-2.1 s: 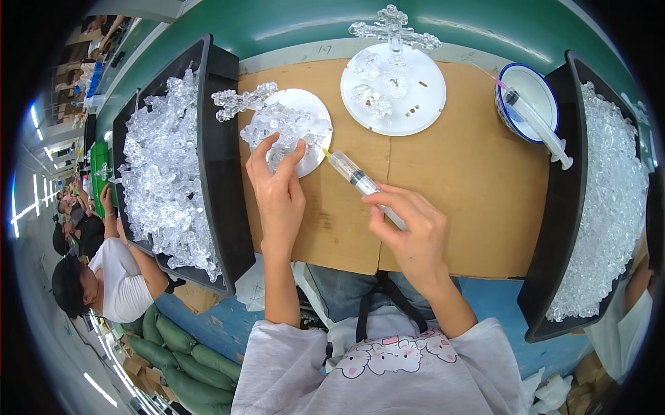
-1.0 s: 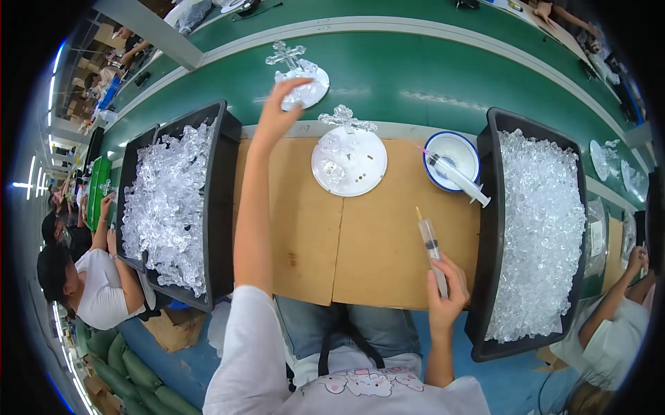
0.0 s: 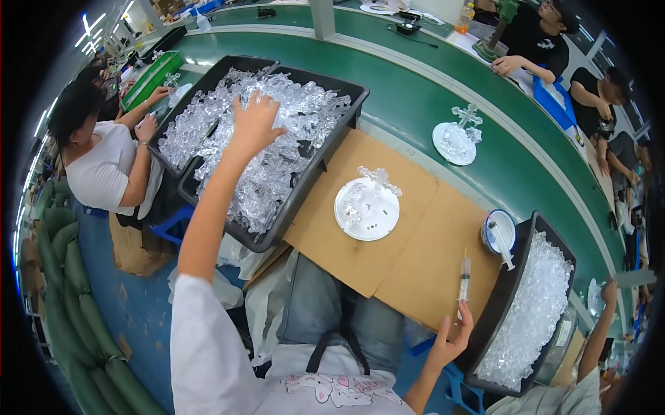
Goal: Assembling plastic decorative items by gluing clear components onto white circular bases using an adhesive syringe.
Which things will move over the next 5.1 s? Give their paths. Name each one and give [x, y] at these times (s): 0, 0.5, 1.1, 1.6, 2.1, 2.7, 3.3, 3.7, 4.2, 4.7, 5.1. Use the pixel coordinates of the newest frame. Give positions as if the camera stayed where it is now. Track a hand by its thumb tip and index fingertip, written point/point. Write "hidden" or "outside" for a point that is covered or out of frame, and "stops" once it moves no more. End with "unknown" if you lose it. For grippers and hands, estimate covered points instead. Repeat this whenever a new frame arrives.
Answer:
clear plastic figurine: hidden [267, 100] [420, 217] [410, 208] [404, 208] [395, 201] [382, 214] stops
small clear plastic piece: hidden hidden hidden hidden hidden hidden hidden hidden [567, 284] [424, 263] [380, 231]
left hand: [282, 121]/[280, 104] [286, 105]/[286, 92] [364, 231]/[362, 207] [368, 234]/[369, 221] [368, 235]/[371, 222] [367, 235]/[370, 223] [358, 235]/[360, 223] [351, 236]/[355, 223] [351, 240]/[357, 223] [343, 252]/[345, 232] [354, 251]/[356, 232]
right hand: [450, 320]/[463, 307] [449, 322]/[461, 309] [421, 218]/[425, 206] [416, 209]/[422, 197] [405, 215]/[418, 205] [394, 214]/[405, 205] [432, 263]/[442, 249] [552, 288]/[559, 283] [560, 291]/[566, 283] [432, 263]/[427, 259] [380, 230]/[388, 232]

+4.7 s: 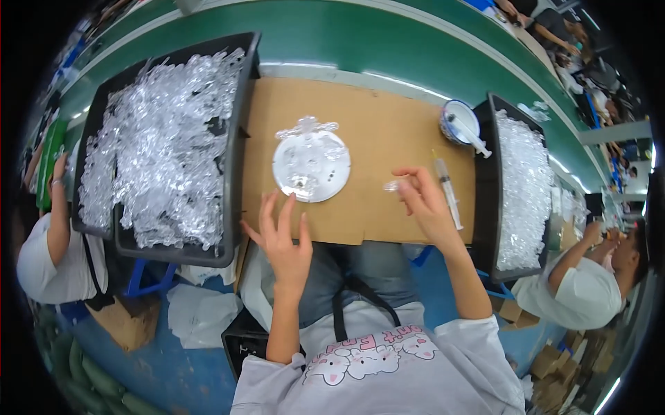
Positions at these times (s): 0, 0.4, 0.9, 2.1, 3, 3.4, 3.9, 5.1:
white round base with clear cross: [312, 165] [306, 168] [306, 165] [311, 164] [314, 163] [316, 162] [332, 158] [350, 149]
syringe with yellow needle: [448, 191] [448, 191] [448, 191] [374, 211] [368, 214] [371, 212] [382, 197] [406, 188]
small clear plastic piece: [393, 186] [328, 174] [323, 177] hidden hidden hidden hidden hidden
left hand: [301, 217]/[293, 196] [312, 210]/[304, 190] [324, 189]/[322, 183] [311, 193]/[310, 190] [309, 195]/[311, 188] [309, 194]/[311, 188] [313, 192]/[314, 173] [304, 171]/[310, 152]
right hand: [402, 182]/[393, 180] [327, 173]/[335, 170] [330, 174]/[337, 164] [380, 234]/[379, 223] [374, 238]/[373, 229] [376, 237]/[375, 228] [383, 220]/[382, 211] [403, 216]/[403, 207]

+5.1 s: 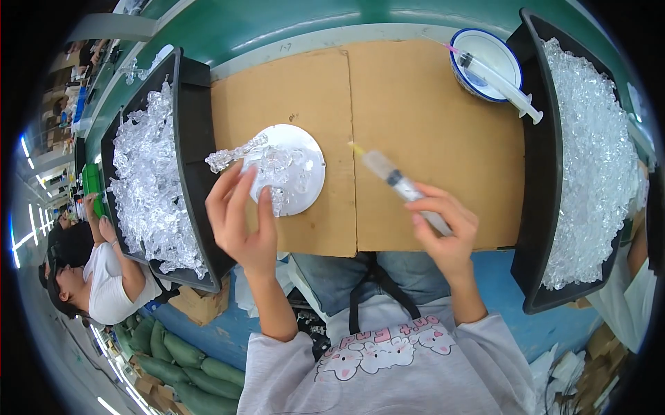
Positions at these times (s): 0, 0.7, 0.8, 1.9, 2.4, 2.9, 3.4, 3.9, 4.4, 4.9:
white round base with clear cross: [284, 169] [264, 143] [263, 134] [285, 56] outside outside stops
white round base with clear cross: [159, 58] [159, 58] [159, 58] [159, 58] [159, 58] [159, 58] [253, 124] [229, 199] stops
syringe with yellow needle: [404, 188] [454, 173] stops
clear plastic figurine: hidden hidden hidden hidden hidden hidden hidden [160, 156] [170, 144] [311, 171]
left hand: [269, 185]/[263, 167] [243, 125]/[221, 116] [240, 120]/[219, 111] [251, 53]/[237, 51] outside outside [251, 71]/[247, 48] [293, 228]/[263, 212] [259, 241]/[245, 221] [301, 204]/[282, 172]
right hand: [418, 214]/[414, 203] [468, 202]/[481, 169] [471, 203]/[486, 171] [483, 202]/[491, 182] [483, 200]/[490, 180] [485, 205]/[492, 186] [488, 195]/[494, 178] [170, 162]/[166, 142] [176, 150]/[188, 125] [302, 180]/[311, 162]

